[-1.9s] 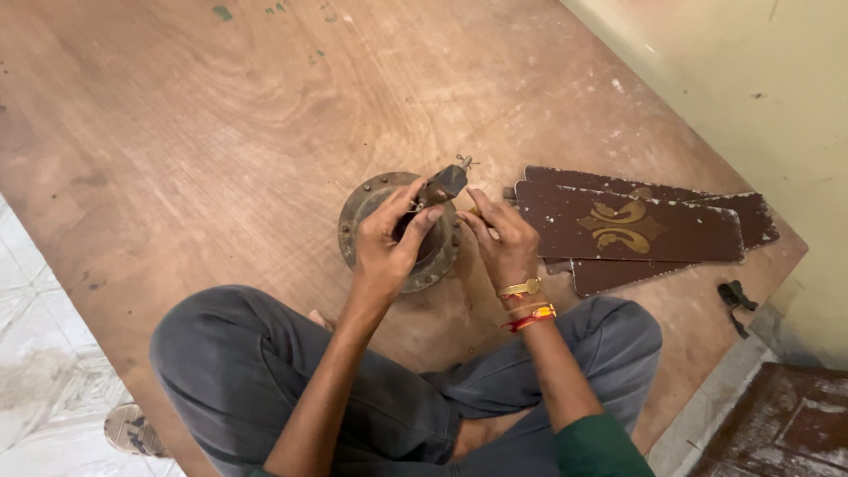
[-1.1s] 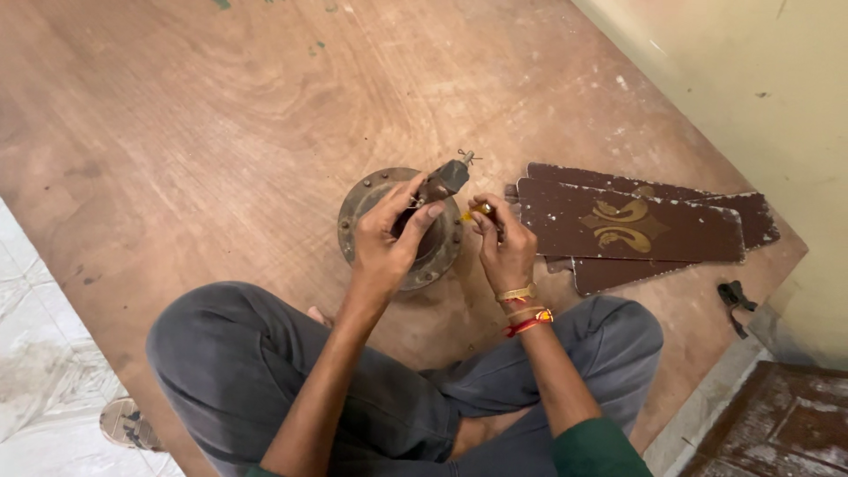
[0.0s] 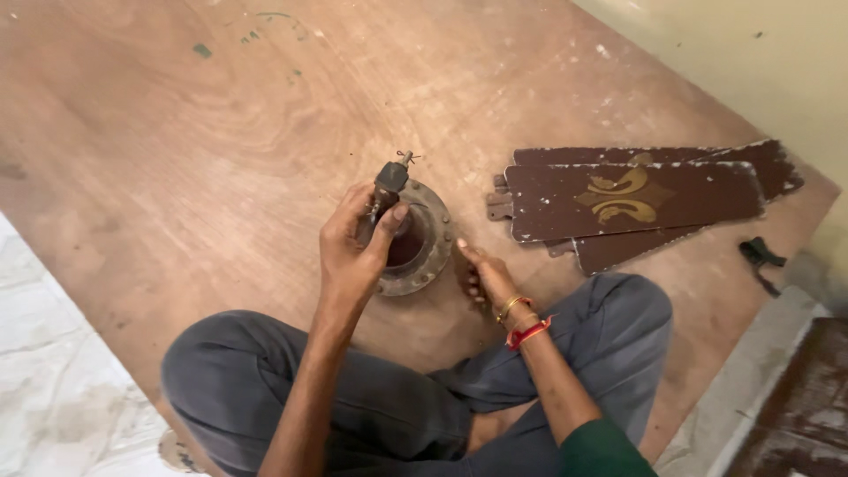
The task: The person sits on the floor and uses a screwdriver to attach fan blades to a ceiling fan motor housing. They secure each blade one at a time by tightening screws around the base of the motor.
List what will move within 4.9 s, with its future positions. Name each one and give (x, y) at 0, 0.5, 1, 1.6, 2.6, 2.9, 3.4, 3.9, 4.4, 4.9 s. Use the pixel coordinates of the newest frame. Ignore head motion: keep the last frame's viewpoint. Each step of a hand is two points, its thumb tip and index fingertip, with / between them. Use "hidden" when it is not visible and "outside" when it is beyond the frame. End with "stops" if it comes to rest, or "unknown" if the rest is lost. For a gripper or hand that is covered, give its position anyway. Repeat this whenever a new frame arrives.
brown ceiling fan motor with downrod: (396, 236) (390, 230) (406, 242) (398, 260) (393, 248) (401, 240) stops
small yellow screwdriver: (475, 251) (477, 263) (492, 276) (509, 270) (482, 292) (483, 295) (473, 282) (464, 269) (476, 263) (479, 264)
left hand: (403, 210)/(396, 186) (344, 255)/(310, 204) (347, 301)/(327, 259) (376, 328)/(372, 320) (446, 152)/(442, 124) (417, 108)/(417, 159) (410, 115)/(424, 162) (414, 129)/(425, 174) (395, 134)/(408, 177) (401, 142)/(419, 176)
right hand: (464, 246)/(472, 268) (460, 254)/(466, 271) (474, 266)/(488, 288) (489, 259)/(497, 284) (488, 240)/(475, 264) (487, 242)/(475, 264) (480, 241)/(470, 260) (449, 258)/(453, 280) (461, 251)/(460, 265) (465, 253)/(464, 263)

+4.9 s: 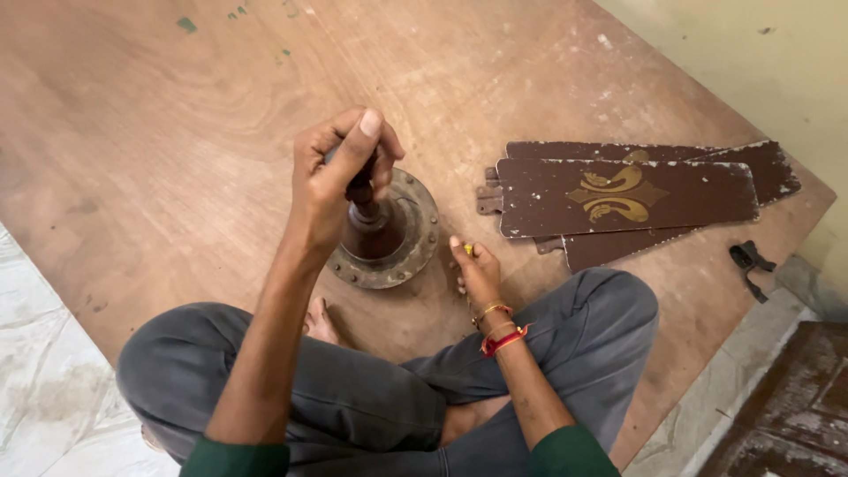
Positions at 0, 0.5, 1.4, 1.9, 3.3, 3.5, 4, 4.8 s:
brown ceiling fan motor with downrod: (376, 223) (378, 218) (366, 218) (376, 219) (381, 217) (379, 218) (385, 219) (410, 207)
small yellow screwdriver: (469, 252) (493, 267) (467, 239) (444, 289) hidden hidden hidden (480, 248)
left hand: (370, 114)/(393, 152) (302, 217)/(271, 180) (307, 217)/(298, 231) (313, 189)/(310, 172) (312, 250)/(321, 241) (314, 246)/(332, 239) (322, 233)/(340, 228) (346, 221)/(354, 213)
right hand: (455, 240)/(454, 251) (506, 236)/(504, 230) (489, 233)/(494, 231) (439, 260)/(436, 285) (448, 245)/(445, 250) (447, 244)/(445, 250) (444, 238)/(440, 261) (467, 225)/(471, 230)

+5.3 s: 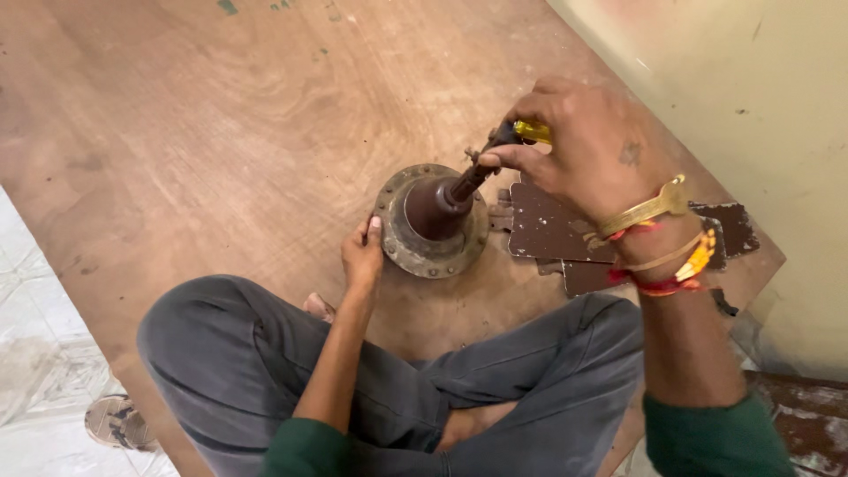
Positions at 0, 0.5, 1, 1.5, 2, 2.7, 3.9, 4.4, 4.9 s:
small yellow screwdriver: (530, 131) (526, 141) (520, 143) (526, 136) (510, 137) hidden (505, 246) (502, 226) (500, 226)
left hand: (377, 218)/(377, 211) (377, 219)/(374, 210) (377, 220)/(378, 212) (375, 219)/(374, 211) (375, 215)/(373, 214) (373, 218)/(372, 212) (397, 257)/(391, 257) (410, 263)/(401, 265) (407, 266)/(399, 263)
right hand: (481, 156)/(510, 126) (515, 153)/(511, 134) (517, 145)/(523, 149) (494, 163)/(502, 127) (467, 146)/(505, 140) (577, 147)/(570, 123) (517, 239)/(529, 233) (512, 221)/(524, 206) (508, 223)/(522, 212)

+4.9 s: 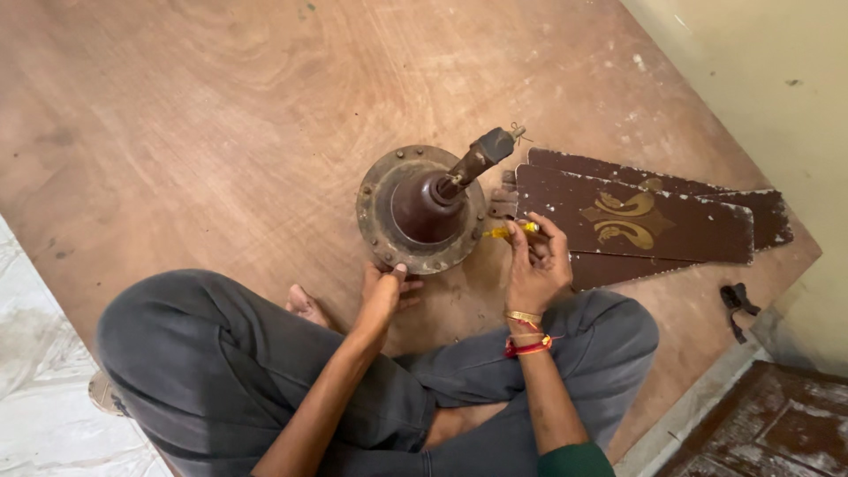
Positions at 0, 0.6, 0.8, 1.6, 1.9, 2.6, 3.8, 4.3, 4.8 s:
left hand: (401, 265)/(394, 260) (400, 265)/(392, 263) (400, 266)/(394, 263) (399, 267)/(391, 262) (400, 265)/(391, 261) (393, 272)/(374, 251) (336, 260)/(321, 249) stops
right hand: (515, 227)/(533, 215) (500, 230)/(516, 215) (502, 234)/(512, 207) (500, 236)/(515, 216) (509, 236)/(517, 224) (508, 239)/(516, 221) (492, 239)/(503, 218) stops

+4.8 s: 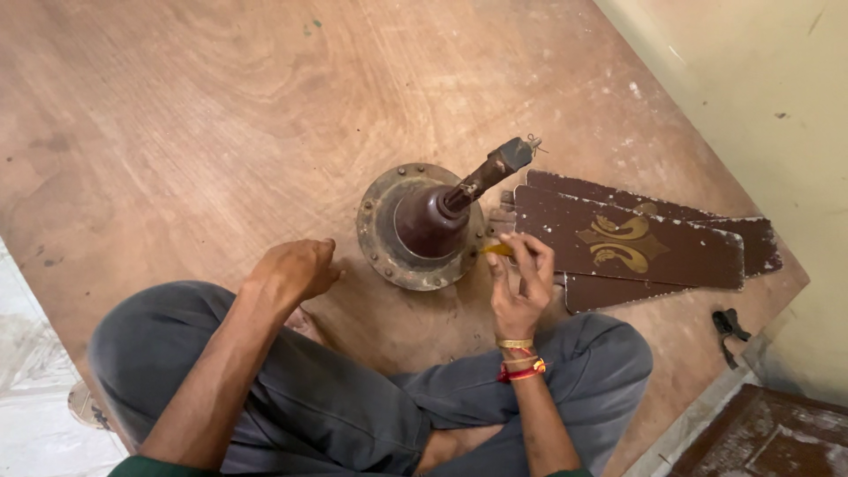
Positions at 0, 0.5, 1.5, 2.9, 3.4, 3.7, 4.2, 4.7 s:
small yellow screwdriver: (496, 248) (497, 250) (494, 252) (500, 249) (504, 248) (496, 250) (526, 244) (507, 232)
left hand: (340, 272)/(322, 263) (340, 271)/(318, 264) (340, 272)/(321, 266) (342, 270)/(322, 262) (375, 289)/(370, 204) (372, 285)/(371, 206) stops
right hand: (496, 253)/(508, 234) (502, 258)/(516, 238) (500, 256)/(509, 237) (509, 252)/(523, 228) (513, 250)/(534, 224) (496, 253)/(512, 234) (533, 248)/(553, 229) (518, 234)/(542, 226)

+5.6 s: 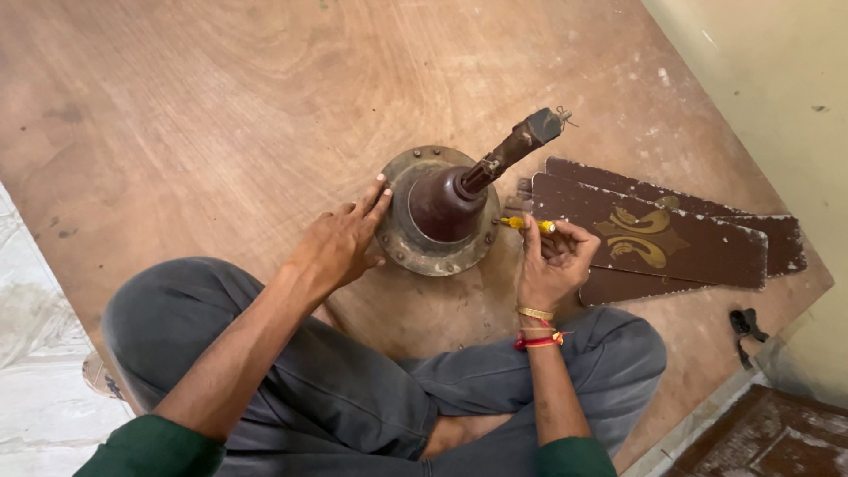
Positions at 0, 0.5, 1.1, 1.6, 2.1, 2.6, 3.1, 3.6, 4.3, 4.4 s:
right hand: (530, 221)/(560, 225) (529, 222)/(557, 221) (521, 224)/(533, 209) (532, 223)/(547, 206) (530, 223)/(539, 202) (539, 227)/(555, 208) (522, 224)/(532, 209) (516, 224)/(531, 206) (519, 226)/(536, 201) (509, 226)/(526, 204)

